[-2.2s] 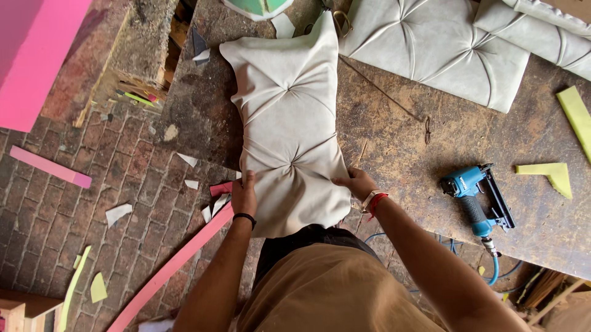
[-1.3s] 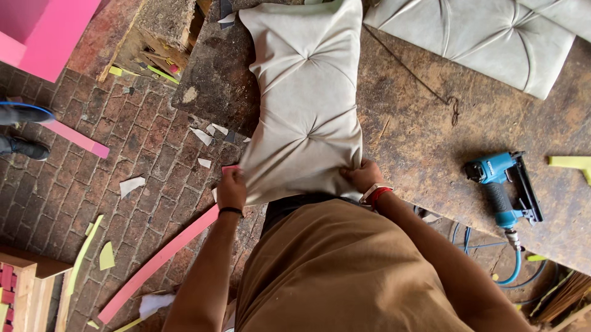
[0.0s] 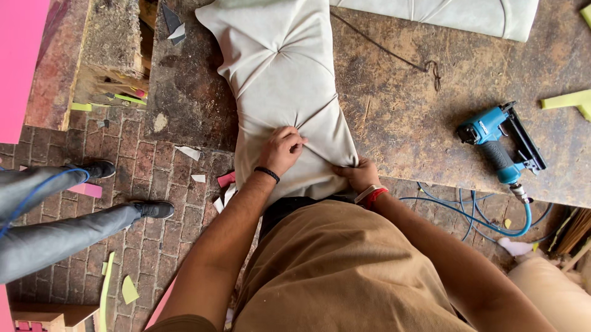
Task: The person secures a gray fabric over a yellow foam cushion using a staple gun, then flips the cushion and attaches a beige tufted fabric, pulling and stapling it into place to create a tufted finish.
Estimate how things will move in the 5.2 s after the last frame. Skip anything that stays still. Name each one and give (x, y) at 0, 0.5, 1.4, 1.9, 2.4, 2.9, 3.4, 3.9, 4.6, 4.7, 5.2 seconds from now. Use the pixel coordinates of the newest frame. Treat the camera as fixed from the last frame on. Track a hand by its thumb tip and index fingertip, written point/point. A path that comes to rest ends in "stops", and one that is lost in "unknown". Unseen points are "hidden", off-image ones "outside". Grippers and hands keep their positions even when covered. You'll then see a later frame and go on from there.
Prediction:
light gray tufted cushion panel: (287, 92) (286, 97) (283, 97) (307, 94) (277, 74) (280, 76) (293, 71) (292, 65) (297, 66) (303, 64) (355, 66)
blue pneumatic staple gun: (499, 141) (499, 141) (499, 141) (499, 141) (499, 141) (499, 141) (465, 118) (353, 187) (373, 129) (398, 113) (488, 141)
left hand: (301, 142)/(302, 143) (338, 167)/(345, 157) (312, 181)/(320, 158) (327, 187)/(295, 133) (272, 150)/(249, 126) (296, 165)/(251, 135) (298, 158)/(262, 123) (290, 163)/(258, 125) (301, 158)/(262, 125) (315, 159)/(280, 125) (385, 182)/(361, 133)
right hand: (333, 166)/(335, 159) (346, 171)/(349, 165) (341, 168)/(345, 166) (320, 161)/(312, 163) (289, 165)/(279, 164) (406, 122)/(418, 113) (439, 132)/(454, 113) (335, 185)/(328, 165) (361, 143)/(368, 126) (386, 126)/(397, 107) (383, 159)/(379, 144)

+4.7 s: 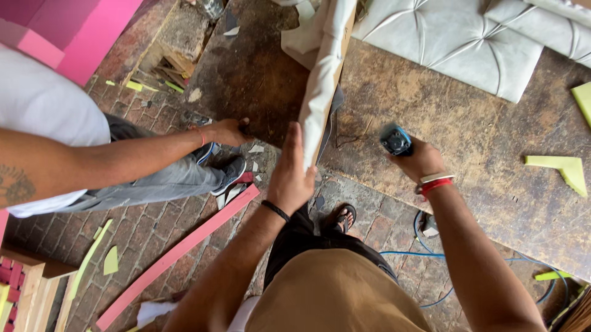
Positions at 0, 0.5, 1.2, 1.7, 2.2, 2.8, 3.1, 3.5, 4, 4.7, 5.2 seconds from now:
light gray tufted cushion panel: (325, 81) (369, 97) (312, 151) (316, 161) (315, 160) (308, 153) (307, 151) (313, 158) stops
blue pneumatic staple gun: (397, 143) (466, 182) stops
left hand: (317, 163)/(294, 124) (375, 202)/(361, 152) (316, 187)/(332, 158) (353, 174)/(362, 164) (348, 167)/(356, 161) (348, 166)/(354, 158) (346, 164)/(350, 158) (349, 172)/(358, 162) (373, 187)/(375, 188) (381, 200)/(391, 191) (380, 200)/(384, 196)
right hand: (388, 157)/(401, 144) (377, 180)/(378, 170) (386, 124)/(392, 111) (404, 203)/(407, 202) (388, 182)/(386, 186) (350, 171)/(355, 170) (355, 175)/(359, 166) (386, 200)/(393, 194) (388, 210)/(395, 204) (391, 206)/(395, 200) (390, 201)/(394, 206)

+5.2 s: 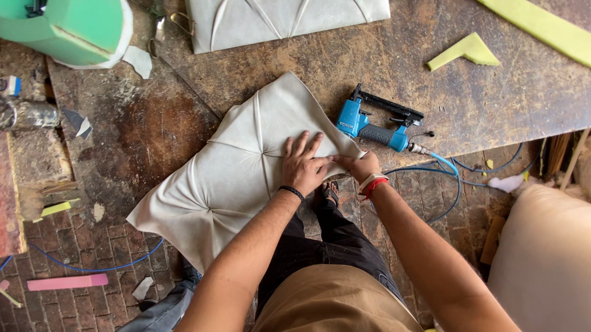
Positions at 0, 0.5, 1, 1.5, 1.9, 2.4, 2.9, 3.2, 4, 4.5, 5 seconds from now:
light gray tufted cushion panel: (240, 175) (229, 169) (244, 121) (241, 121) (232, 122) (230, 119) (229, 121) (233, 132) (239, 128) (242, 129) (232, 116)
blue pneumatic staple gun: (375, 121) (375, 121) (375, 121) (375, 121) (375, 121) (375, 121) (375, 121) (384, 118) (312, 39) (312, 34) (340, 87)
left hand: (326, 166)/(326, 160) (261, 203)/(260, 165) (238, 173)/(224, 121) (267, 57)/(264, 26) (258, 52)/(261, 34) (241, 33)/(267, 60) (261, 38)/(262, 19) (273, 51)/(272, 14) (265, 48)/(260, 8) (267, 53)/(261, 6) (253, 104)/(224, 43)
right hand: (334, 161)/(342, 161) (328, 149)/(342, 134) (290, 53)/(294, 28) (278, 53)/(275, 40) (275, 48)/(271, 37) (265, 32)/(261, 46) (274, 36)/(268, 50) (331, 112)/(346, 101) (305, 71)/(310, 53) (301, 68)/(306, 49) (335, 110)/(343, 93)

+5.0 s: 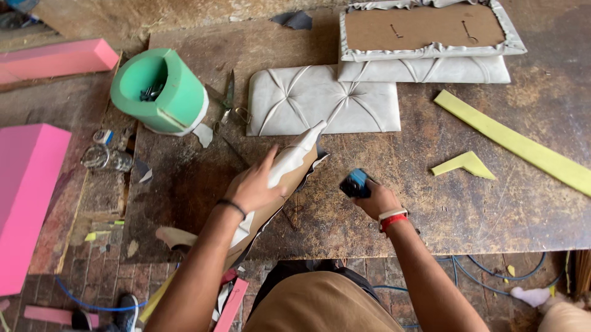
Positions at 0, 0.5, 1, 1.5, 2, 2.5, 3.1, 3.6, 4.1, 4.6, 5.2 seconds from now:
light gray tufted cushion panel: (268, 196) (239, 196) (216, 199) (231, 200) (235, 209) (249, 211) (250, 209) (246, 215) stops
blue pneumatic staple gun: (358, 185) (375, 199) (371, 212) stops
left hand: (286, 189)/(273, 143) (223, 225)/(213, 209) (242, 228)/(235, 204) (208, 288)/(208, 271) (243, 315)/(247, 309) (219, 277)/(204, 257) (199, 272)/(198, 280) (254, 256)/(258, 254) (257, 261)/(257, 260) (281, 288)/(281, 282) (282, 289)/(279, 288)
right hand: (353, 200)/(361, 186) (344, 203)/(350, 188) (306, 238)/(306, 225) (266, 279)/(267, 272) (250, 275)/(252, 269) (286, 273)/(285, 259) (274, 263)/(281, 264) (279, 278)/(277, 269) (283, 284)/(284, 277) (292, 289)/(286, 275) (292, 285)/(292, 286)

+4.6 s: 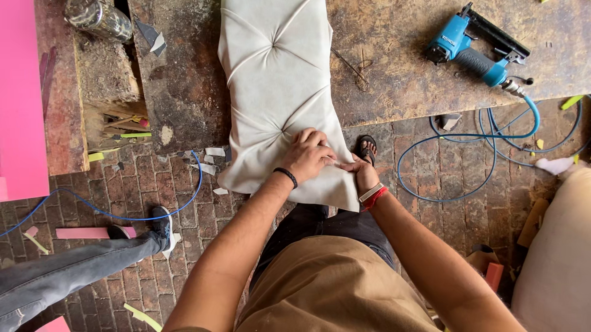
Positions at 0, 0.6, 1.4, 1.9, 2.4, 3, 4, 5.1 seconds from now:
light gray tufted cushion panel: (279, 92) (279, 91) (278, 91) (267, 63) (222, 38) outside outside (220, 6)
blue pneumatic staple gun: (473, 48) (473, 48) (473, 48) (473, 48) (473, 48) (473, 48) (248, 102) (276, 80)
left hand: (331, 164)/(330, 158) (333, 165)/(329, 165) (305, 188)/(308, 145) (286, 155)/(253, 101) (208, 114)/(192, 90) (239, 113)/(196, 81) (222, 110)/(174, 74) (236, 120)/(187, 79)
right hand: (342, 165)/(332, 153) (341, 161)/(340, 162) (329, 166)/(333, 171) (289, 141)/(279, 145) (241, 125)/(231, 126) (394, 58)/(415, 32) (266, 121)/(258, 106) (288, 102)/(289, 86)

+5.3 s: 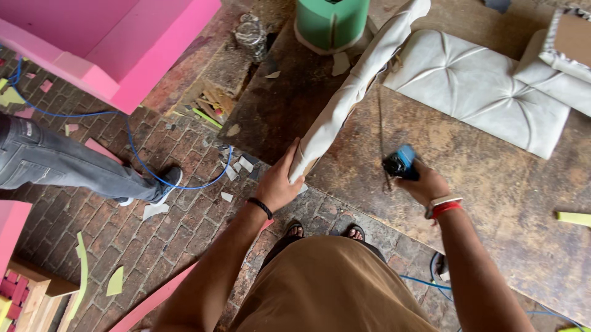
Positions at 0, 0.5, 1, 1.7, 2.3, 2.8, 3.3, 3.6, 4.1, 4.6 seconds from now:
light gray tufted cushion panel: (351, 97) (380, 125) (322, 153) (312, 176) (320, 185) (319, 183) (324, 182) stops
blue pneumatic staple gun: (402, 163) (470, 238) stops
left hand: (304, 178)/(296, 137) (362, 226)/(349, 187) (333, 224)/(341, 200) (342, 197)/(351, 192) (347, 215)/(356, 211) (344, 217)/(358, 213) (351, 211)/(353, 209) (350, 208)/(355, 207) (352, 209)/(351, 205) (359, 243)/(383, 234)
right hand: (397, 183)/(410, 166) (396, 182)/(392, 171) (386, 167)/(384, 152) (372, 251)/(371, 253) (366, 245)/(373, 247) (357, 226)/(353, 228) (364, 244)/(371, 243) (367, 254)/(374, 250) stops

